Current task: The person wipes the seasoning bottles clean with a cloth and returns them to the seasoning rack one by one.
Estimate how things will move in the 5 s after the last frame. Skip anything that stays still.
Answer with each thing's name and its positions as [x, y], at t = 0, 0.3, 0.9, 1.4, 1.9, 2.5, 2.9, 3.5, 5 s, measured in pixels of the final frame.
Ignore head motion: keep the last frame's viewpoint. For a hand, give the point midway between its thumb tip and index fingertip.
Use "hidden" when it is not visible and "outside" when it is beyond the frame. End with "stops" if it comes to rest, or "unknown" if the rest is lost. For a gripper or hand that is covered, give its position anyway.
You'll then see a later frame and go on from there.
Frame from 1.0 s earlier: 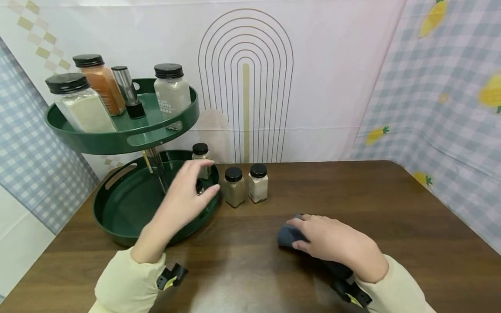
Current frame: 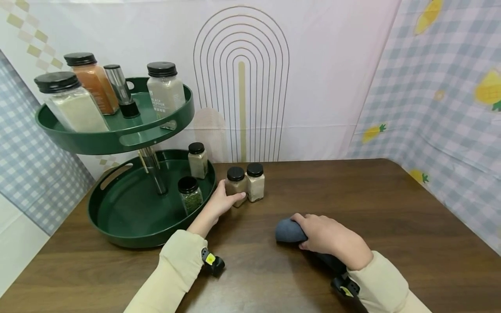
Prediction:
blue-gray cloth: [296, 236] [297, 234] [301, 217] [299, 222] [288, 221] [304, 228] [313, 241] [298, 222] [304, 213]
small jar of brown seasoning: [236, 186] [236, 188] [258, 207] [263, 232] [268, 239] [274, 237] [271, 234] stops
left hand: [237, 185] [241, 184] [262, 204] [271, 238] [279, 235] [278, 243] [278, 239] stops
right hand: [297, 234] [299, 231] [291, 191] [287, 199] [284, 213] [295, 211] [301, 215] [291, 207] [309, 211]

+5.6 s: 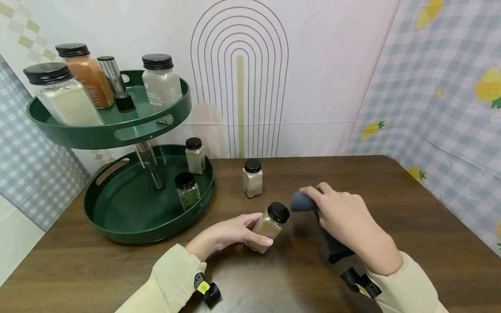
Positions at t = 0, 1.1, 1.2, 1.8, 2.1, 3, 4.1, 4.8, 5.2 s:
blue-gray cloth: [307, 205] [298, 224] [300, 224] [286, 221] [291, 222] [305, 210] [296, 215] [314, 215] [297, 220]
right hand: [310, 199] [309, 220] [311, 220] [293, 214] [297, 217] [309, 205] [295, 204] [313, 206] [298, 213]

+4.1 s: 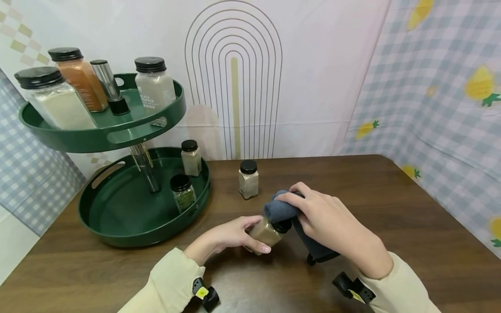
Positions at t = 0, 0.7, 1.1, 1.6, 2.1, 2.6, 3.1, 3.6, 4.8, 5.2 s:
blue-gray cloth: [291, 216] [309, 215] [291, 221] [294, 226] [298, 228] [309, 212] [284, 219] [292, 223] [288, 213] [301, 214]
right hand: [289, 205] [308, 206] [292, 213] [299, 219] [304, 222] [313, 205] [286, 212] [300, 214] [292, 205] [305, 207]

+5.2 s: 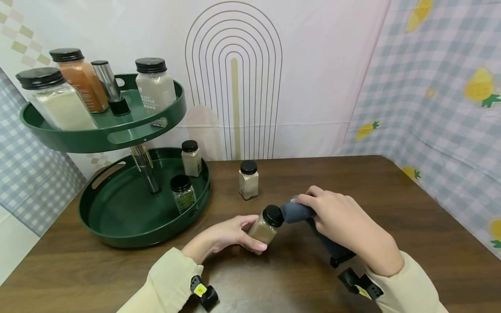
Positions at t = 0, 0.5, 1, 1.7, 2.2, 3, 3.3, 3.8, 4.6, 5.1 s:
blue-gray cloth: [301, 214] [297, 220] [286, 221] [280, 231] [281, 238] [276, 227] [279, 232] [291, 247] [277, 222] [285, 234]
small jar of brown seasoning: [265, 228] [262, 228] [256, 220] [258, 223] [253, 223] [256, 231] [255, 229] [256, 227] [258, 232] [251, 225]
left hand: [270, 237] [269, 237] [264, 225] [266, 231] [262, 234] [265, 234] [264, 234] [263, 232] [267, 238] [262, 230]
right hand: [305, 207] [292, 206] [279, 202] [275, 221] [280, 231] [273, 214] [281, 222] [294, 235] [279, 213] [289, 226]

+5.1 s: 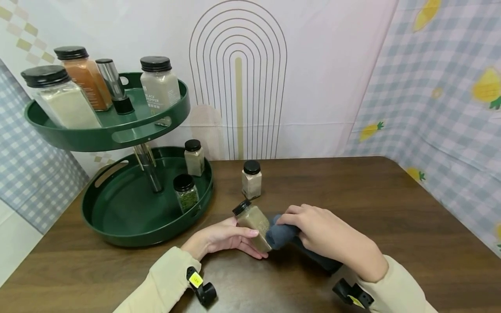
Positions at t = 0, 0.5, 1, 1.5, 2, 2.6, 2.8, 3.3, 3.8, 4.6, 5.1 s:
blue-gray cloth: [288, 235] [295, 224] [282, 222] [287, 236] [289, 224] [282, 230] [283, 236] [279, 246] [295, 235] [280, 223] [280, 250]
small jar of brown seasoning: [254, 226] [260, 229] [264, 230] [261, 226] [266, 228] [265, 228] [263, 226] [260, 222] [259, 221] [267, 237] [262, 225]
right hand: [292, 227] [298, 215] [284, 214] [295, 229] [294, 216] [284, 226] [288, 232] [286, 242] [299, 228] [281, 220] [285, 247]

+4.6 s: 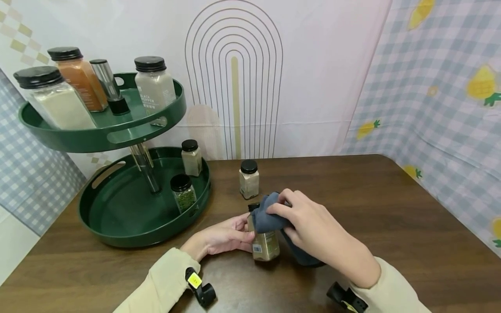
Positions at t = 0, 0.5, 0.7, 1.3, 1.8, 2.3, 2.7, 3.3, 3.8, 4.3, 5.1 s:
blue-gray cloth: [277, 222] [277, 249] [282, 258] [277, 217] [276, 229] [283, 254] [293, 222] [283, 230] [290, 252] [295, 230] [269, 226]
small jar of brown seasoning: [265, 237] [260, 224] [259, 223] [265, 232] [263, 228] [260, 224] [261, 225] [260, 226] [259, 224] [261, 224] [255, 223]
left hand: [263, 224] [263, 223] [261, 219] [264, 225] [264, 224] [261, 222] [263, 221] [263, 224] [262, 218] [262, 217] [257, 212]
right hand: [278, 219] [282, 246] [288, 249] [276, 210] [278, 225] [290, 246] [294, 214] [283, 223] [295, 244] [291, 220] [273, 226]

